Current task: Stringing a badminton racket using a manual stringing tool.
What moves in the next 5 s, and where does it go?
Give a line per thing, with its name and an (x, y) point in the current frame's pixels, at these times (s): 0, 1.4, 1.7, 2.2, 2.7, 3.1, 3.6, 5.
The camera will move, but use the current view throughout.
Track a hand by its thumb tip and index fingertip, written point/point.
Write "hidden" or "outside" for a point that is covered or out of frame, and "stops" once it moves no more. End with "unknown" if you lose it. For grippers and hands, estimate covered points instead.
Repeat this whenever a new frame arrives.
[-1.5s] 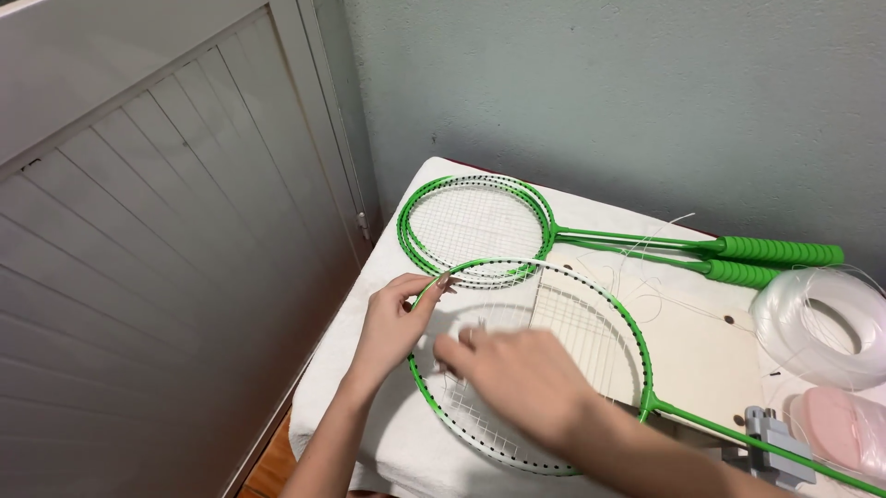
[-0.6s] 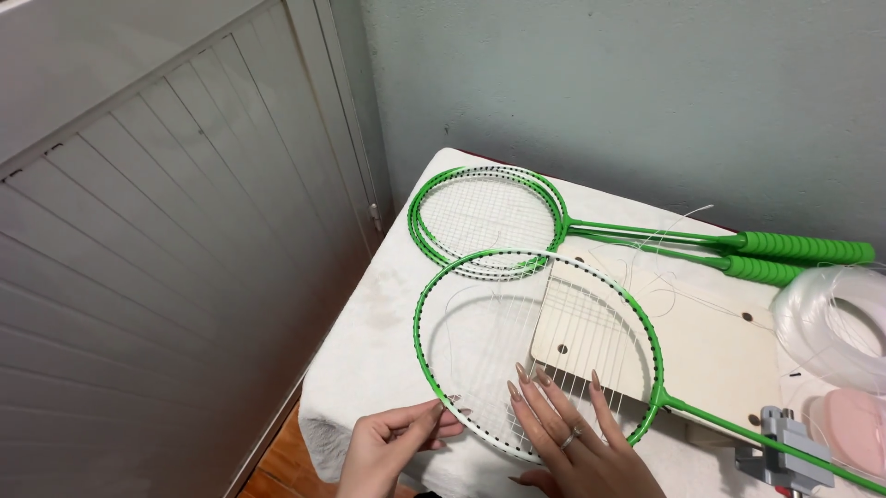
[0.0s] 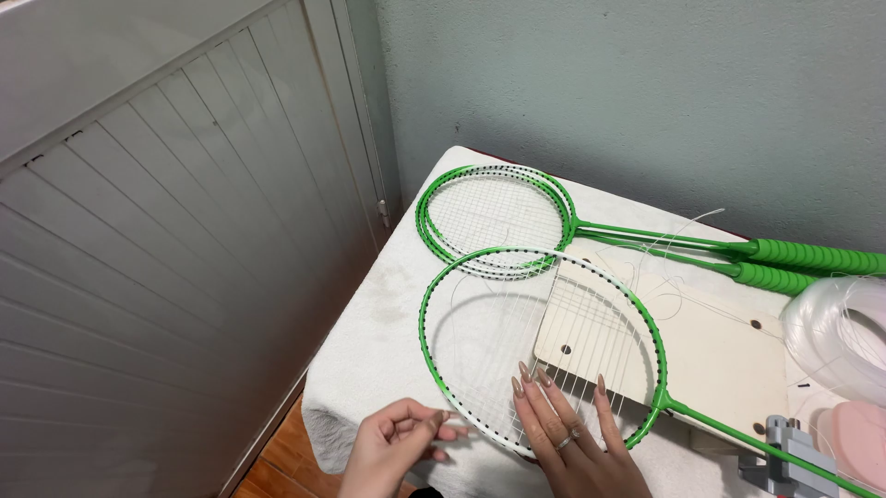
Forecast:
white racket string: (448, 416) (442, 413) (431, 406) (438, 410) (442, 411) (432, 402) (345, 405) (429, 412)
left hand: (433, 416)/(445, 417) (444, 429)/(443, 423) (431, 433)/(438, 410) (427, 441)/(431, 431) (426, 418)/(434, 422) (433, 405)/(433, 415) (357, 393)/(373, 399) (437, 302)/(422, 329)
right hand: (534, 446)/(524, 395) (522, 453)/(521, 397) (519, 455)/(523, 394) (522, 453)/(522, 404) (516, 458)/(521, 407) (514, 463)/(520, 406) (480, 477)/(474, 409) (445, 414)/(437, 412)

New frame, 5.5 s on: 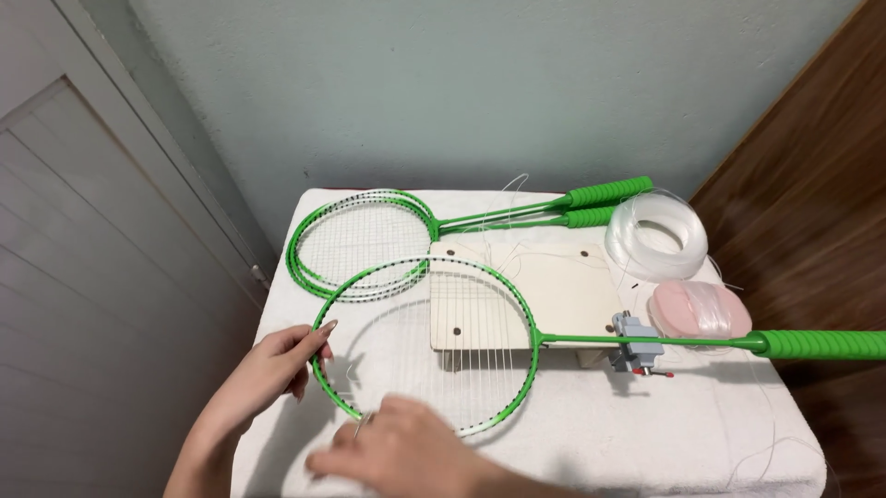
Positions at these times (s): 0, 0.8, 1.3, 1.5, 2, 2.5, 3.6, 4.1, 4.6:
white racket string: (332, 463) outside (334, 482) (330, 473) (344, 441) (344, 455) hidden hidden (478, 483)
left hand: (328, 330)/(328, 363) (324, 329)/(311, 341) (313, 430)/(329, 423) (312, 436)/(324, 409) (318, 358)/(339, 349) (323, 350)/(334, 369) (327, 349)/(330, 378) (323, 344)/(329, 372) (319, 342)/(333, 348)
right hand: (334, 474)/(328, 473) outside (378, 455)/(393, 391) (359, 438)/(352, 424) (390, 425)/(335, 412) (358, 443)/(358, 433) unknown

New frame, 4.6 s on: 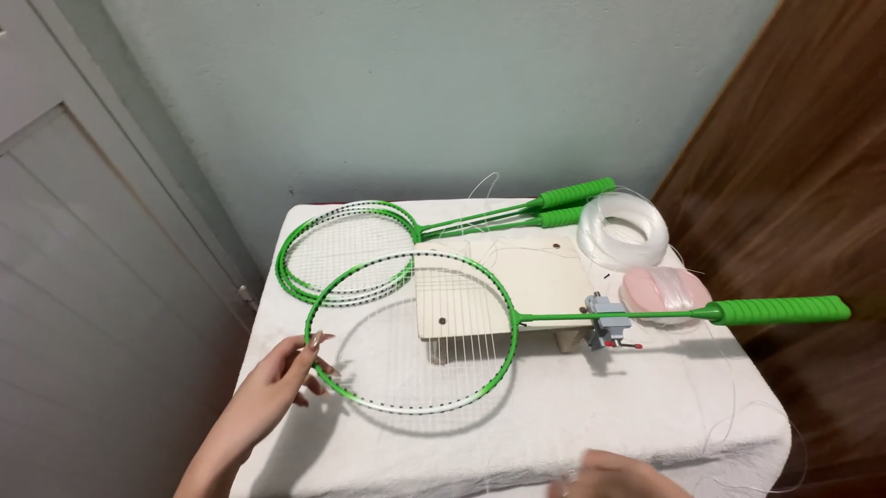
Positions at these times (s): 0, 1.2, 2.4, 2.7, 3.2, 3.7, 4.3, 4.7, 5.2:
white racket string: (471, 477) (386, 268) (375, 265) (378, 264) (376, 260) (376, 274) (356, 310) (356, 244) (367, 266)
left hand: (318, 340)/(330, 349) (342, 271)/(354, 275) (373, 259)/(378, 269) (377, 265)/(382, 271) (374, 260)/(379, 267) (369, 261)/(376, 267) (342, 283)/(352, 307) (349, 282)/(358, 303) (348, 285)/(364, 302)
right hand: outside (388, 259)/(384, 269) (408, 275)/(406, 259) (427, 268)/(411, 260) (433, 264)/(404, 257) (398, 274)/(382, 266) (366, 340)/(371, 336) (373, 241)/(358, 235) (374, 261)/(371, 253)

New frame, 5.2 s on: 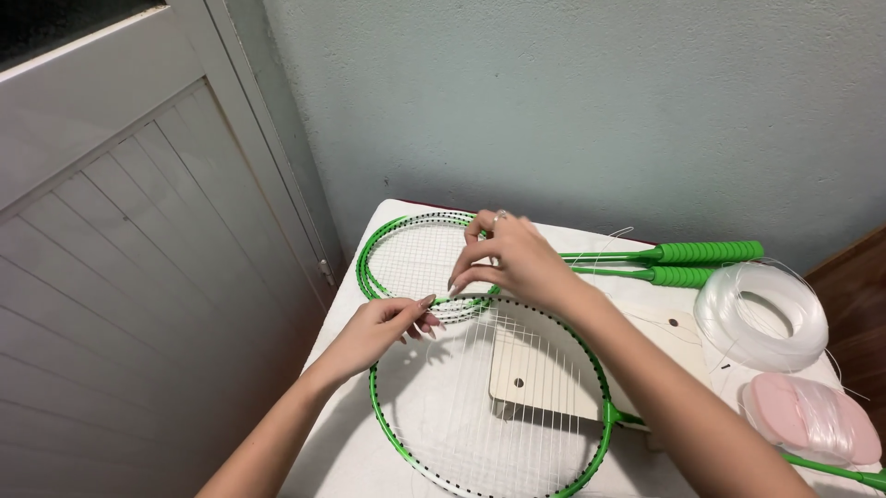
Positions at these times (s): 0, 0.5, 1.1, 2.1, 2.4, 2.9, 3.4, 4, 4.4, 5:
white racket string: (450, 295) (459, 298) (457, 298) (471, 273) (483, 238) (453, 281) (449, 260) (486, 191) (462, 276) (442, 340)
left hand: (424, 307)/(437, 327) (451, 282)/(461, 288) (444, 292)/(449, 296) (466, 240)/(453, 232) (434, 300)/(443, 300) (419, 296)/(433, 305) (419, 294)/(434, 305) (422, 296)/(438, 313) (424, 295)/(437, 312) (423, 296)/(435, 304)
right hand: (459, 292)/(457, 280) (480, 296)/(479, 302) (471, 298)/(480, 303) (470, 257)/(470, 260) (495, 193)/(482, 206) (461, 283)/(467, 283) (463, 260)/(453, 253) (494, 168)/(494, 144) (463, 282)/(466, 272) (458, 351)/(439, 334)

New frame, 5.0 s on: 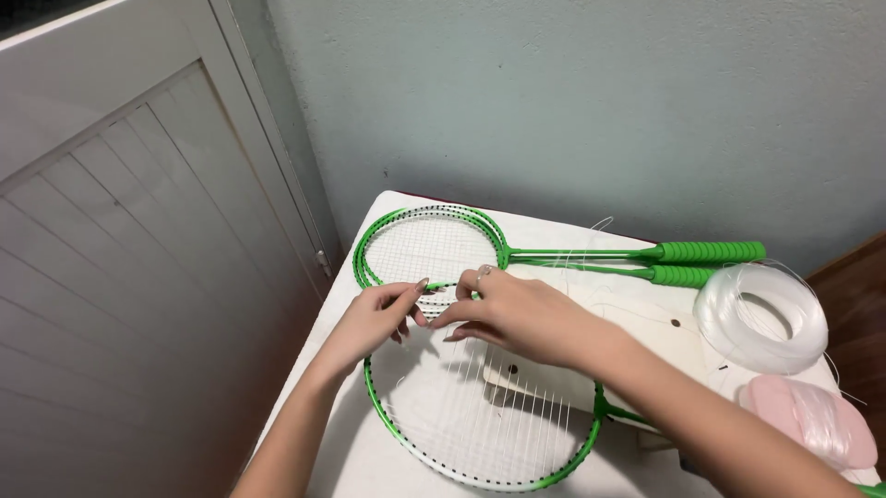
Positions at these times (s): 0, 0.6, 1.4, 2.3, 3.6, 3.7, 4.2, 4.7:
white racket string: (438, 332) (403, 455) (419, 462) (405, 465) (415, 459) (409, 484) (406, 452) (403, 471)
left hand: (419, 289)/(431, 297) (417, 289)/(426, 301) (410, 463)/(420, 477) (390, 456)/(404, 465) (395, 475)/(403, 467) (386, 485)/(393, 477) (399, 449)/(406, 446) (325, 360)/(350, 354)
right hand: (453, 343)/(434, 326) (400, 491)/(406, 456) outside/(481, 473) (520, 487)/(485, 464) (514, 478)/(484, 469) (514, 478)/(482, 470) (515, 481)/(485, 467) (433, 463)/(398, 437)

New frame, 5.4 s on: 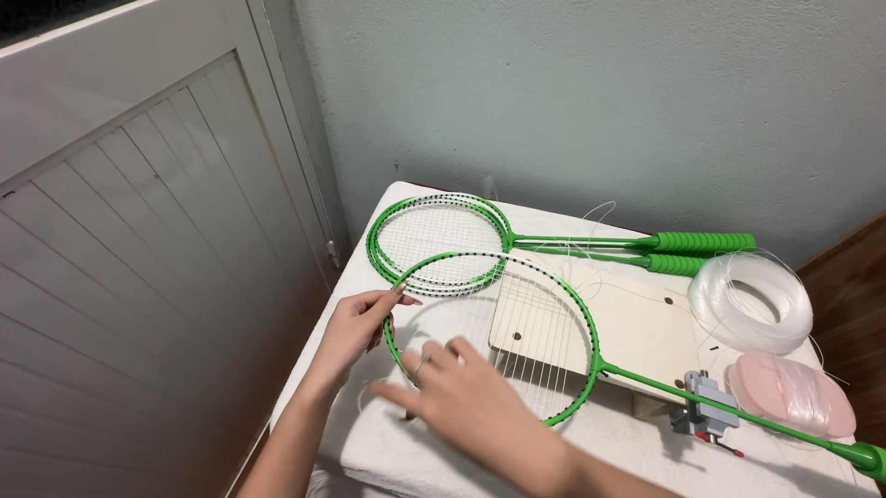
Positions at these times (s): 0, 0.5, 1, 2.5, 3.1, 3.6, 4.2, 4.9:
white racket string: (388, 404) (412, 410) (396, 466) (403, 432) (394, 424) (396, 448) (385, 460) (363, 483)
left hand: (397, 292)/(415, 305) (398, 290)/(416, 304) (393, 297)/(404, 297) (402, 415)/(412, 428) (395, 415)/(407, 426) (331, 401)/(351, 412) (275, 491)/outside (303, 485)/outside
right hand: (409, 413)/(377, 389) (413, 412)/(413, 374) (405, 491)/(411, 492) (392, 483)/(400, 486) (413, 447)/(401, 408) (390, 473)/(385, 476) (408, 436)/(392, 427) (400, 444)/(386, 426)

